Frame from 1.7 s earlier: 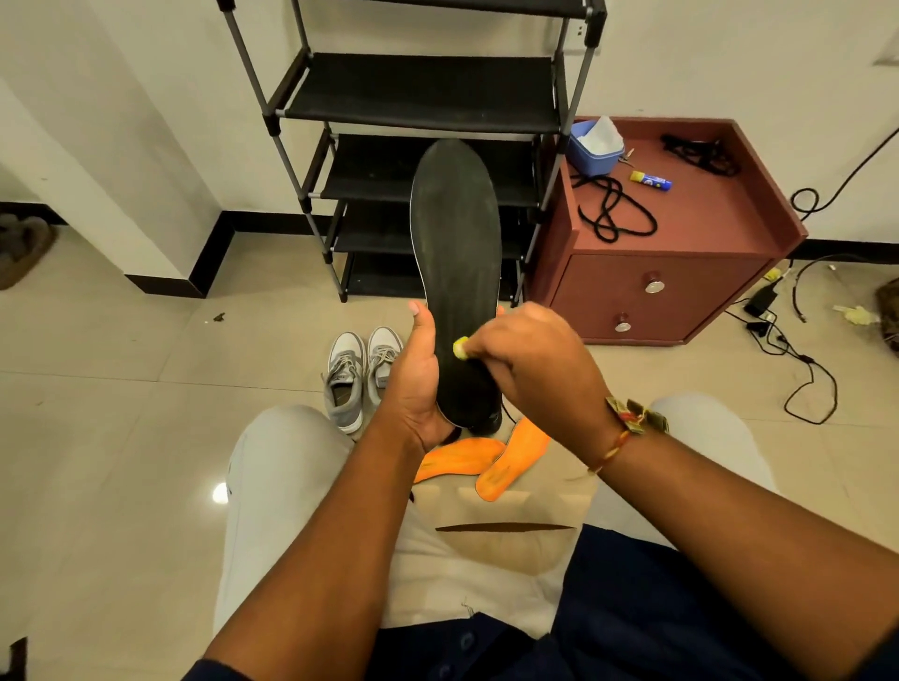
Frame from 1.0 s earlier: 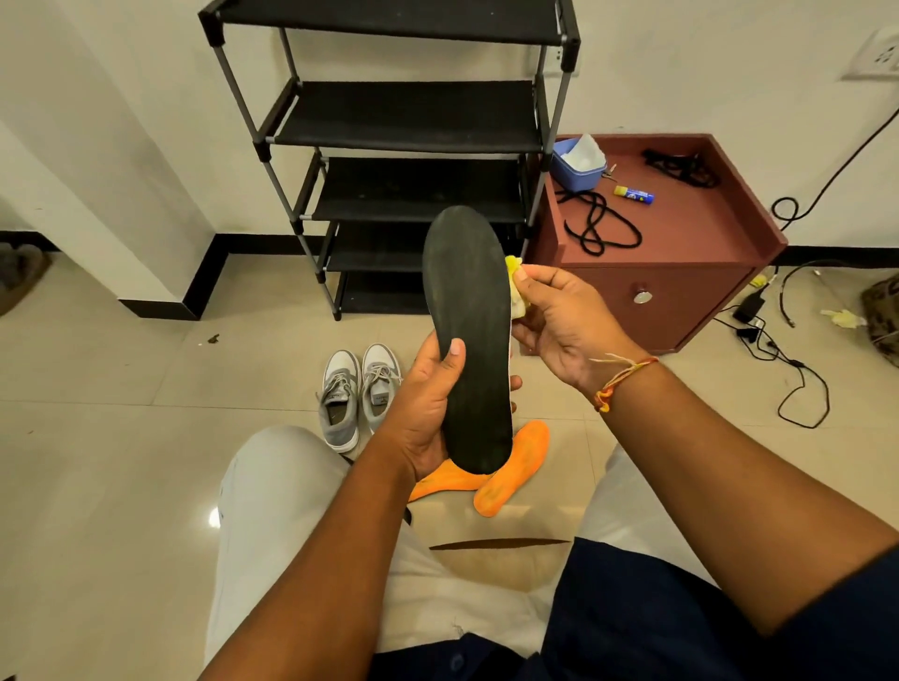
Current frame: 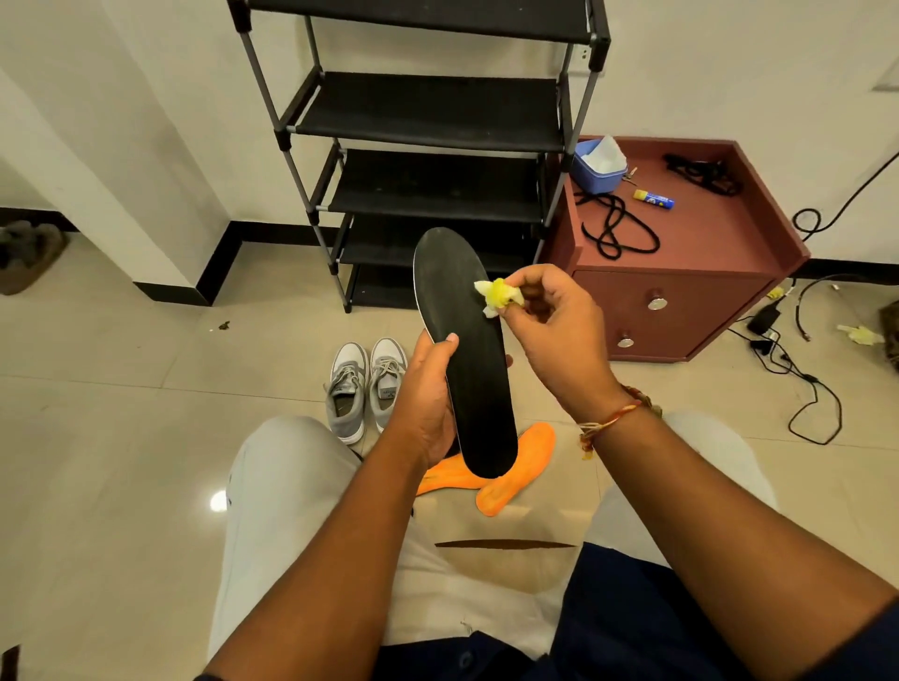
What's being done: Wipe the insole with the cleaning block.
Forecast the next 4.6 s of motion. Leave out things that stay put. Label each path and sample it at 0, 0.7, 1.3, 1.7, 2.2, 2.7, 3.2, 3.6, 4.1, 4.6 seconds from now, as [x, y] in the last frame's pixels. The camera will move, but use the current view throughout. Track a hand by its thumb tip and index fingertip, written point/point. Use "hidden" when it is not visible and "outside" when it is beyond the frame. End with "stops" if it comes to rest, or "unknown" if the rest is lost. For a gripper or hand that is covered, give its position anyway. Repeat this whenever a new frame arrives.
plain black insole: [469, 348] [466, 362] [470, 361] [482, 368] [483, 369] [484, 371] [485, 371] [490, 384] [494, 377] [495, 379]
crumpled yellow-white cleaning wipe: [497, 295] [440, 354] [437, 345] [476, 262] [455, 365] [505, 259] [488, 323] [483, 269] [495, 260] [513, 248]
left hand: [458, 339]/[468, 320] [418, 323]/[492, 337] [431, 322]/[499, 336] [450, 319]/[521, 342] unknown
right hand: [507, 302]/[507, 283] [461, 366]/[441, 365] [463, 358]/[441, 359] [496, 284]/[481, 276] [469, 403]/[440, 395] [526, 280]/[514, 268] [495, 359]/[487, 342] [500, 288]/[479, 284] [520, 273]/[502, 268] [539, 256]/[519, 250]

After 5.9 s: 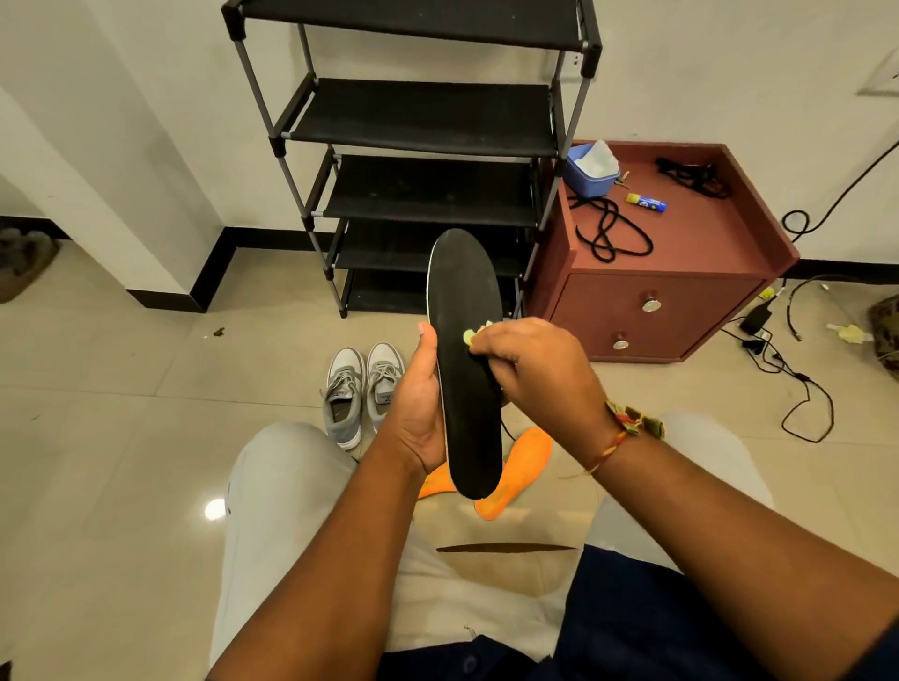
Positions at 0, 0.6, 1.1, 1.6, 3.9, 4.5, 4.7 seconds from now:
plain black insole: [468, 361] [434, 351] [481, 384] [450, 360] [396, 473] [421, 495] [421, 495]
black insole with yellowish streaks: hidden hidden hidden hidden hidden [363, 442] [377, 377]
crumpled yellow-white cleaning wipe: [473, 336] [458, 400] [480, 266] [539, 326] [442, 499] [446, 440] [458, 382]
left hand: [425, 327]/[493, 333] [390, 328]/[464, 323] [443, 333]/[502, 355] [407, 325]/[460, 329] unknown
right hand: [493, 355]/[476, 351] [473, 415]/[460, 406] [500, 275]/[485, 270] [536, 310]/[520, 302] [434, 497]/[441, 499] [434, 431]/[443, 449] [463, 367]/[449, 368]

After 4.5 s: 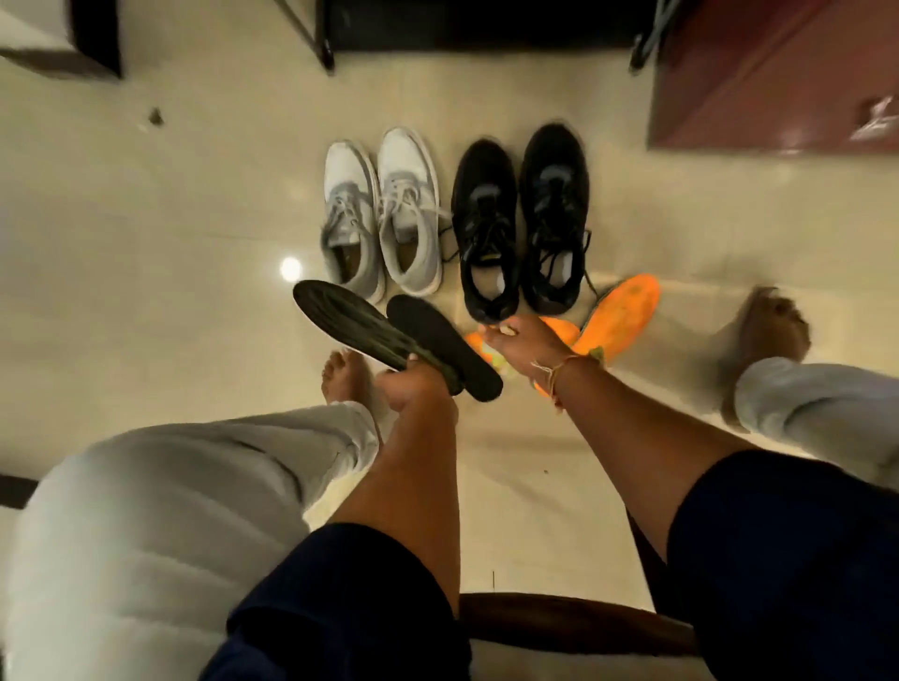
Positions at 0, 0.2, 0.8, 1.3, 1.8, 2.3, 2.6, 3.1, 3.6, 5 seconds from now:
black insole with yellowish streaks: [374, 331] [359, 286] [368, 593] [458, 649] [371, 667] [384, 544] [524, 521] [349, 605] [238, 579] [430, 484]
crumpled yellow-white cleaning wipe: [497, 334] [519, 310] outside outside outside [464, 655] outside outside outside [563, 659]
left hand: [414, 351]/[398, 369] [411, 314]/[408, 322] outside/[468, 523] outside/[554, 593] outside/[528, 622] [268, 602]/[542, 552] [384, 606]/[643, 561] [301, 590]/outside [216, 598]/[558, 641] [374, 586]/[578, 490]
right hand: [478, 324]/[493, 342] [533, 271]/[500, 285] outside outside outside/[637, 652] outside/[457, 644] outside outside outside outside/[563, 638]

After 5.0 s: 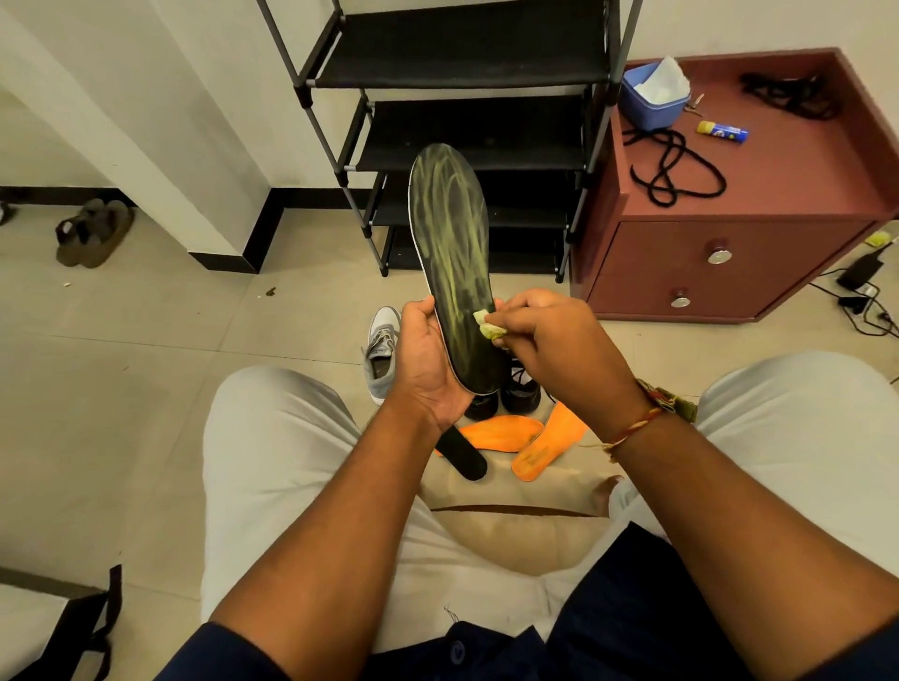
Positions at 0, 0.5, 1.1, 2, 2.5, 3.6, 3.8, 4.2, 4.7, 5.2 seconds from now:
black insole with yellowish streaks: [457, 267] [475, 265] [497, 269] [498, 270] [449, 258] [516, 294] [510, 295] [442, 264] [461, 268] [517, 309]
crumpled yellow-white cleaning wipe: [489, 326] [480, 323] [503, 298] [505, 295] [472, 350] [508, 293] [500, 297] [459, 355] [471, 356] [517, 287]
left hand: [440, 297]/[492, 293] [455, 307]/[510, 302] [468, 309]/[522, 311] [466, 307]/[522, 316] [414, 279]/[485, 299] [462, 302]/[541, 314] [451, 301]/[538, 313] [412, 278]/[489, 295] [421, 285]/[490, 300] [470, 305]/[551, 334]
right hand: [506, 333]/[488, 319] [488, 324]/[484, 317] [513, 300]/[513, 293] [516, 295]/[516, 288] [490, 360]/[474, 349] [527, 301]/[520, 293] [511, 305]/[506, 298] [478, 356]/[466, 354] [490, 356]/[471, 353] [535, 291]/[529, 289]

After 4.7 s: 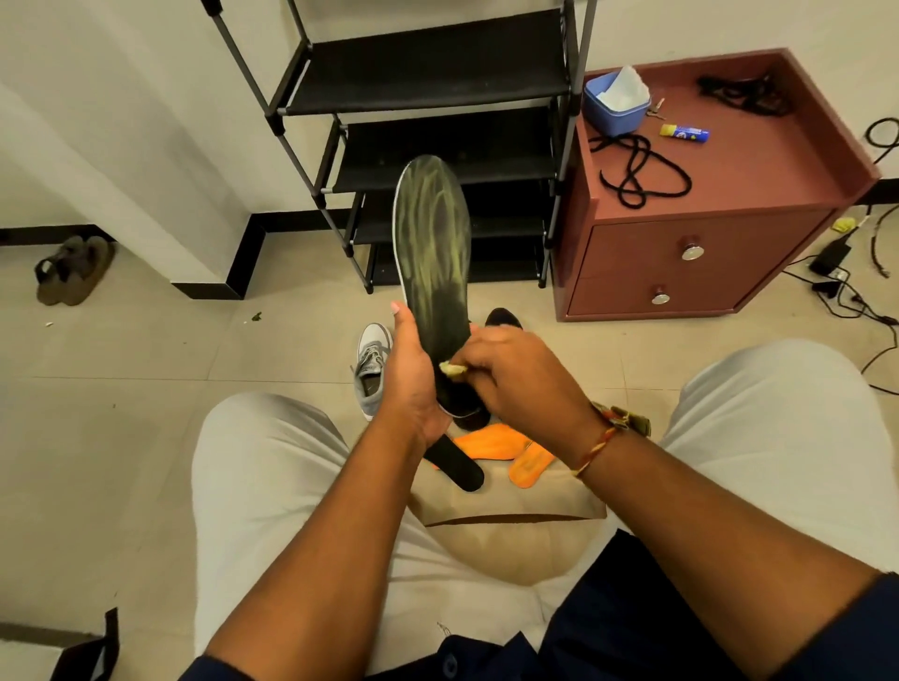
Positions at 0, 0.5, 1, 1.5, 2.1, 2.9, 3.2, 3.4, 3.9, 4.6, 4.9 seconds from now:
black insole with yellowish streaks: [437, 284] [493, 320] [421, 293] [481, 307] [465, 299] [470, 342] [461, 339] [462, 340] [459, 335] [456, 332] [482, 339]
crumpled yellow-white cleaning wipe: [452, 369] [492, 299] [437, 377] [496, 303] [463, 344] [489, 319] [480, 320] [469, 331] [470, 311] [441, 351] [495, 288]
left hand: [398, 304]/[467, 313] [447, 319]/[529, 343] [396, 302]/[468, 317] [434, 315]/[515, 332] [425, 315]/[491, 320] [425, 303]/[495, 314] [410, 302]/[495, 312] [411, 304]/[491, 313] [405, 304]/[483, 308] [401, 304]/[485, 323] [431, 306]/[519, 327]
right hand: [471, 368]/[452, 367] [509, 302]/[503, 300] [453, 380]/[436, 376] [512, 308]/[504, 305] [475, 344]/[469, 348] [486, 312]/[487, 305] [489, 310]/[497, 291] [486, 316]/[474, 307] [480, 316]/[471, 287] [455, 364]/[439, 353] [508, 296]/[497, 288]

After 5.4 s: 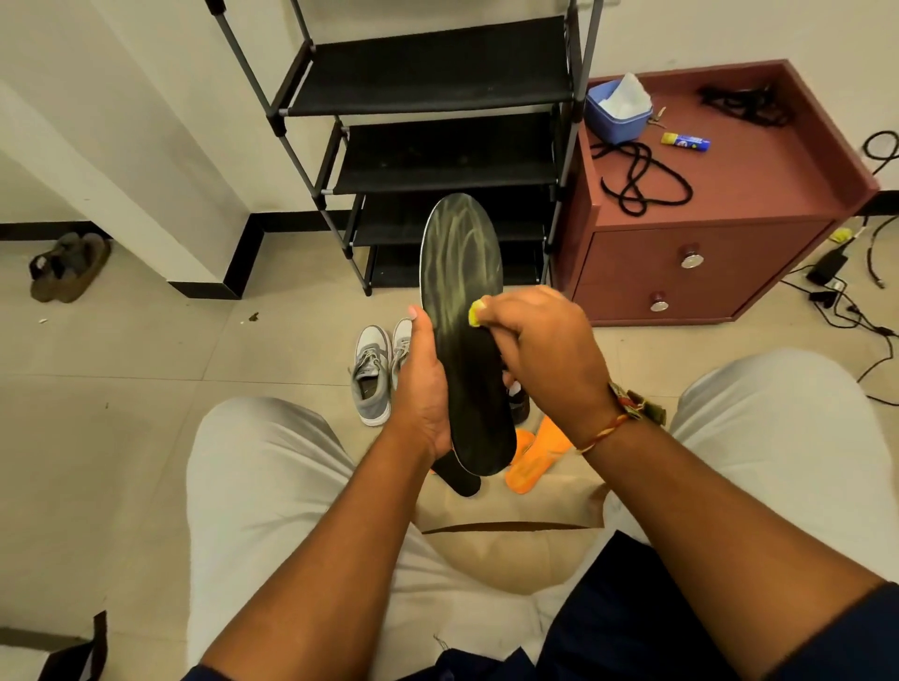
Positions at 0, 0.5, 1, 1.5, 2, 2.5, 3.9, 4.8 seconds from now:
black insole with yellowish streaks: [468, 334] [467, 332] [480, 344] [485, 346] [475, 350] [491, 357] [477, 339] [491, 350]
crumpled yellow-white cleaning wipe: [478, 313] [475, 328] [450, 341] [456, 334] [440, 347] [459, 326] [494, 306] [534, 277]
left hand: [416, 306]/[500, 315] [417, 306]/[498, 316] [420, 312]/[510, 325] [426, 309]/[517, 328] [417, 310]/[507, 325] [435, 311]/[531, 337] [432, 302]/[511, 329] [484, 322]/[504, 321]
right hand: [495, 317]/[485, 314] [499, 336]/[484, 333] [469, 344]/[453, 343] [471, 337]/[459, 333] [458, 353]/[443, 349] [475, 333]/[464, 326] [510, 317]/[500, 315] [543, 271]/[543, 267]

